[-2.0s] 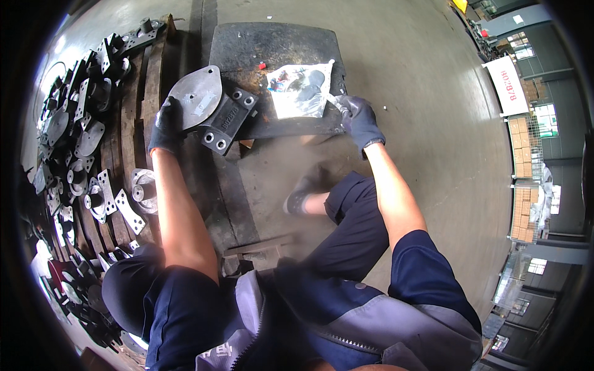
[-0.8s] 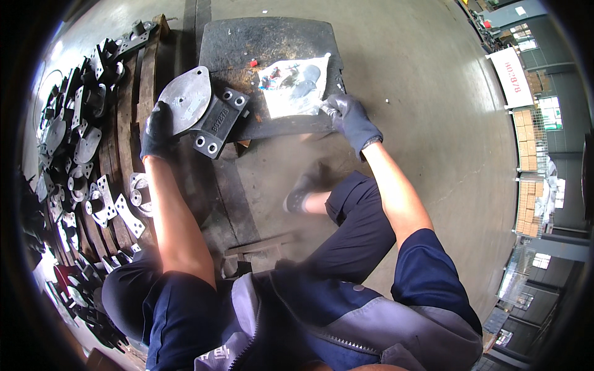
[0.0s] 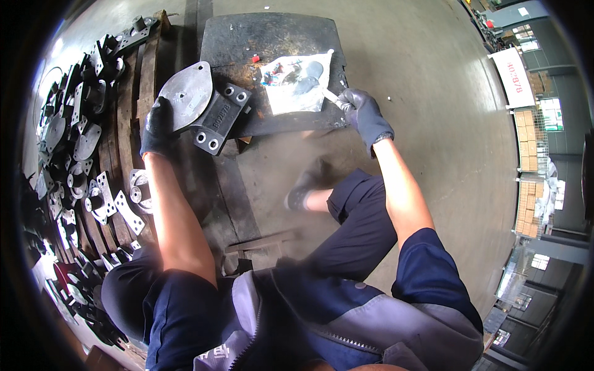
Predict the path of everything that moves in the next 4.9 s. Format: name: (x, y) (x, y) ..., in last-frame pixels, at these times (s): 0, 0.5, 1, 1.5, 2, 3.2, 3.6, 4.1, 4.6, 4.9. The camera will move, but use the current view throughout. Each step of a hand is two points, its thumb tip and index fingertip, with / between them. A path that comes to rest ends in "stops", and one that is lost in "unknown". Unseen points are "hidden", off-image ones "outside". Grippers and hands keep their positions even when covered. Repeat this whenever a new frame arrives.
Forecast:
metal bracket with oval plate: (198, 104) (201, 103) (202, 104) (204, 103) (204, 103) (210, 99) stops
small metal putty spatula: (334, 98) (334, 107) (330, 109) (323, 95) (318, 95) (293, 99) (235, 106) (232, 109) (239, 104) (244, 97)
left hand: (169, 109)/(163, 98) (162, 99)/(170, 98) (181, 117)/(166, 98) (180, 131)/(168, 100) (165, 100)/(170, 98) (170, 94)/(182, 93) (177, 90)/(187, 89) stops
right hand: (340, 107)/(340, 106) (342, 113)/(340, 109) (335, 111)/(334, 110) (329, 107)/(326, 103) (324, 105)/(318, 99) (304, 110)/(304, 109) (256, 101)/(243, 94) (245, 103)/(231, 101) (248, 95)/(242, 91) (249, 89)/(250, 81)

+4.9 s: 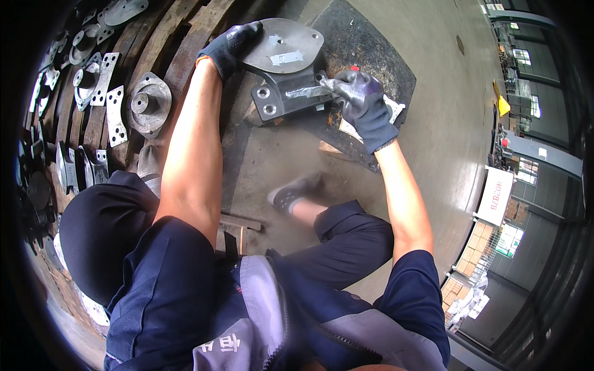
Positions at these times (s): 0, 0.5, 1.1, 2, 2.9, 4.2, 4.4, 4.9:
small metal putty spatula: (321, 90) (325, 93) (311, 92) (320, 105) (303, 107) (314, 101) (312, 104) (319, 100)
left hand: (260, 27)/(265, 36) (263, 29)/(267, 36) (264, 31)/(268, 34) (263, 36)/(269, 34) (267, 31)/(270, 36) (264, 39)/(270, 34) (266, 31)/(270, 34) (263, 35)/(269, 34)
right hand: (333, 88)/(337, 81) (352, 96)/(338, 88) (330, 95)/(321, 89) (324, 122)/(327, 107) (300, 125)/(303, 114) (317, 121)/(321, 108) (311, 124)/(312, 112) (324, 119)/(325, 110)

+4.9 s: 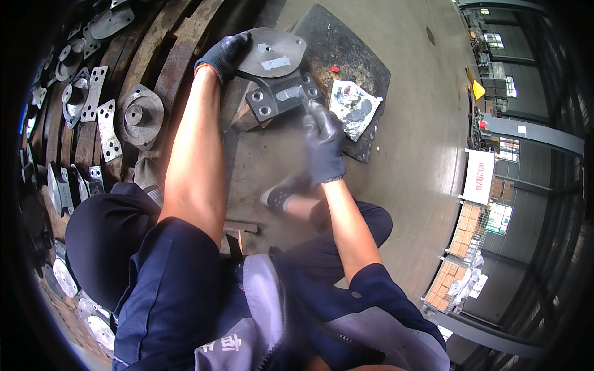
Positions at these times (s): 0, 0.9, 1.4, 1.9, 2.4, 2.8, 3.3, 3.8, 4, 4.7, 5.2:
metal bracket with oval plate: (275, 67) (276, 68) (276, 67) (274, 69) (277, 70) (253, 29) hidden (68, 320) (71, 298) (71, 312) (71, 312)
small metal putty spatula: (305, 100) (303, 104) (292, 109) (287, 122) (368, 131) (398, 119) (397, 104) (389, 87) (402, 89) (419, 113) (403, 127)
left hand: (247, 43)/(252, 42) (251, 41)/(255, 42) (250, 39)/(255, 43) (250, 37)/(255, 43) (266, 44)/(269, 45) (258, 5)/outside unknown
right hand: (312, 117)/(312, 108) (303, 120)/(304, 111) (291, 125)/(293, 119) (299, 146)/(295, 133) (365, 141)/(366, 125) (376, 137)/(394, 117) (402, 124)/(399, 102) (409, 102)/(397, 91) (407, 98)/(397, 86) (420, 123)/(412, 107) (408, 142)/(399, 125)

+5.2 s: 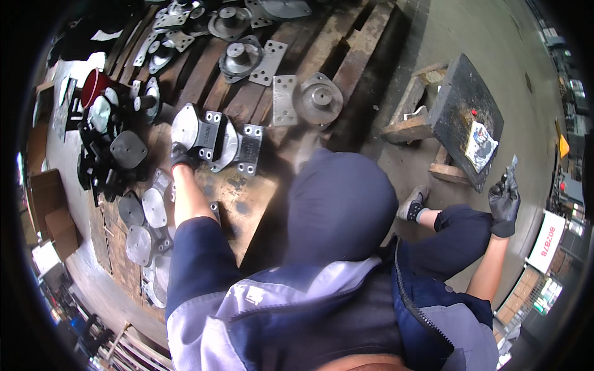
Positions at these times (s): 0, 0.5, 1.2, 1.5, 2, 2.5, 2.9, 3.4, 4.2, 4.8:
small metal putty spatula: (511, 169) (486, 156) (476, 179) (477, 172) (480, 170) (476, 169) (479, 166) (473, 166) (454, 133) (443, 130)
metal bracket with oval plate: (193, 129) (191, 114) (416, 58) (458, 98) (420, 95) (422, 98) (427, 100) stops
left hand: (197, 155)/(184, 145) (179, 122)/(181, 118) (412, 23)/(397, 22) (459, 74)/(455, 71) (398, 90)/(395, 71) (405, 78)/(398, 71) (413, 75)/(409, 74) (413, 72)/(409, 76) (418, 67)/(414, 77) (418, 67)/(415, 73)
right hand: (513, 181)/(509, 167) (490, 173)/(487, 162) (474, 187)/(473, 183) (479, 178)/(480, 174) (483, 173)/(483, 170) (477, 172)/(478, 167) (480, 171)/(480, 166) (475, 168)/(475, 163) (467, 146)/(462, 132) (451, 138)/(449, 132)

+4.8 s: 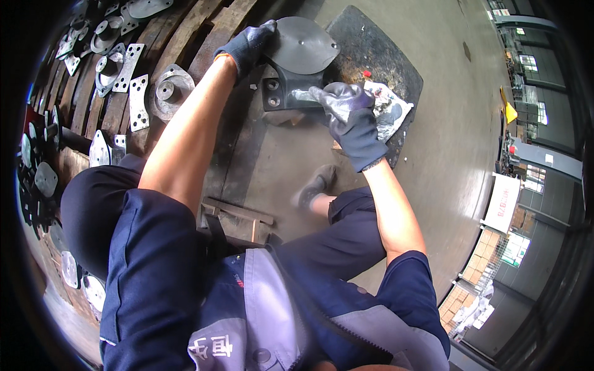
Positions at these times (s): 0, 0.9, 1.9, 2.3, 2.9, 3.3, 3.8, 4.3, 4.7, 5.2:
small metal putty spatula: (311, 95) (318, 97) (326, 98) (325, 96) (325, 97) (321, 102) (323, 105) (312, 104) (299, 103) (317, 99)
left hand: (274, 27)/(278, 36) (274, 22)/(278, 39) (272, 22)/(278, 36) (272, 24)/(277, 38) (272, 24)/(277, 40) (270, 31)/(274, 46) (272, 33)/(275, 43) (276, 29)/(279, 43) (276, 29)/(274, 46) (276, 31)/(271, 48)
right hand: (325, 103)/(321, 96) (341, 108)/(330, 96) (344, 104)/(343, 100) (349, 109)/(341, 100) (347, 109)/(342, 101) (329, 124)/(325, 108) (322, 126)/(323, 109) (311, 118)/(315, 107) (302, 122)/(304, 110) (323, 115)/(324, 107)

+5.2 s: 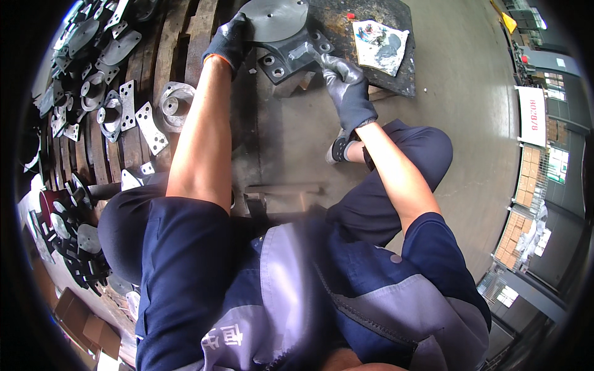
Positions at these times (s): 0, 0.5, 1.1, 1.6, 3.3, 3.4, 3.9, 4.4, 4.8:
small metal putty spatula: (316, 56) (321, 55) (303, 61) (311, 62) (297, 68) (293, 71) (320, 55) (310, 61) (302, 65)
right hand: (327, 68)/(325, 60) (324, 70)/(324, 60) (314, 74)/(311, 67) (318, 74)/(315, 63) (306, 82)/(303, 74) (303, 85)/(299, 76) (327, 71)/(324, 61) (317, 76)/(317, 67) (312, 78)/(310, 68)

